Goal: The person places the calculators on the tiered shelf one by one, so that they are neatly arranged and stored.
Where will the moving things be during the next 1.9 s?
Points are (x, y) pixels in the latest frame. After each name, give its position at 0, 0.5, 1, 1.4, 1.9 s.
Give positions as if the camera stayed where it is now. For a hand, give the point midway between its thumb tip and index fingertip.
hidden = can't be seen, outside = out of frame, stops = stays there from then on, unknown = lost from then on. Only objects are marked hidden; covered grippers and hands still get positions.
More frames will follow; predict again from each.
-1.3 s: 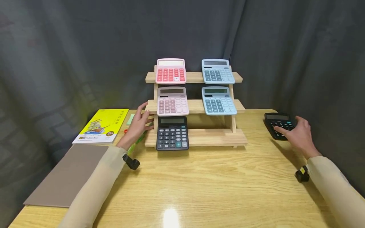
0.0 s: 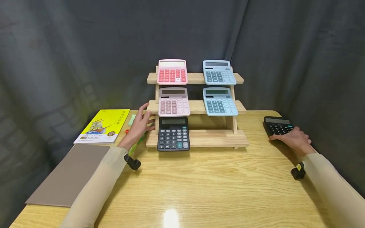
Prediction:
black calculator with round black and teal keys: (281, 129) (276, 131) (265, 137) (239, 141) (225, 134)
right hand: (291, 134) (285, 133) (275, 145) (250, 148) (231, 142)

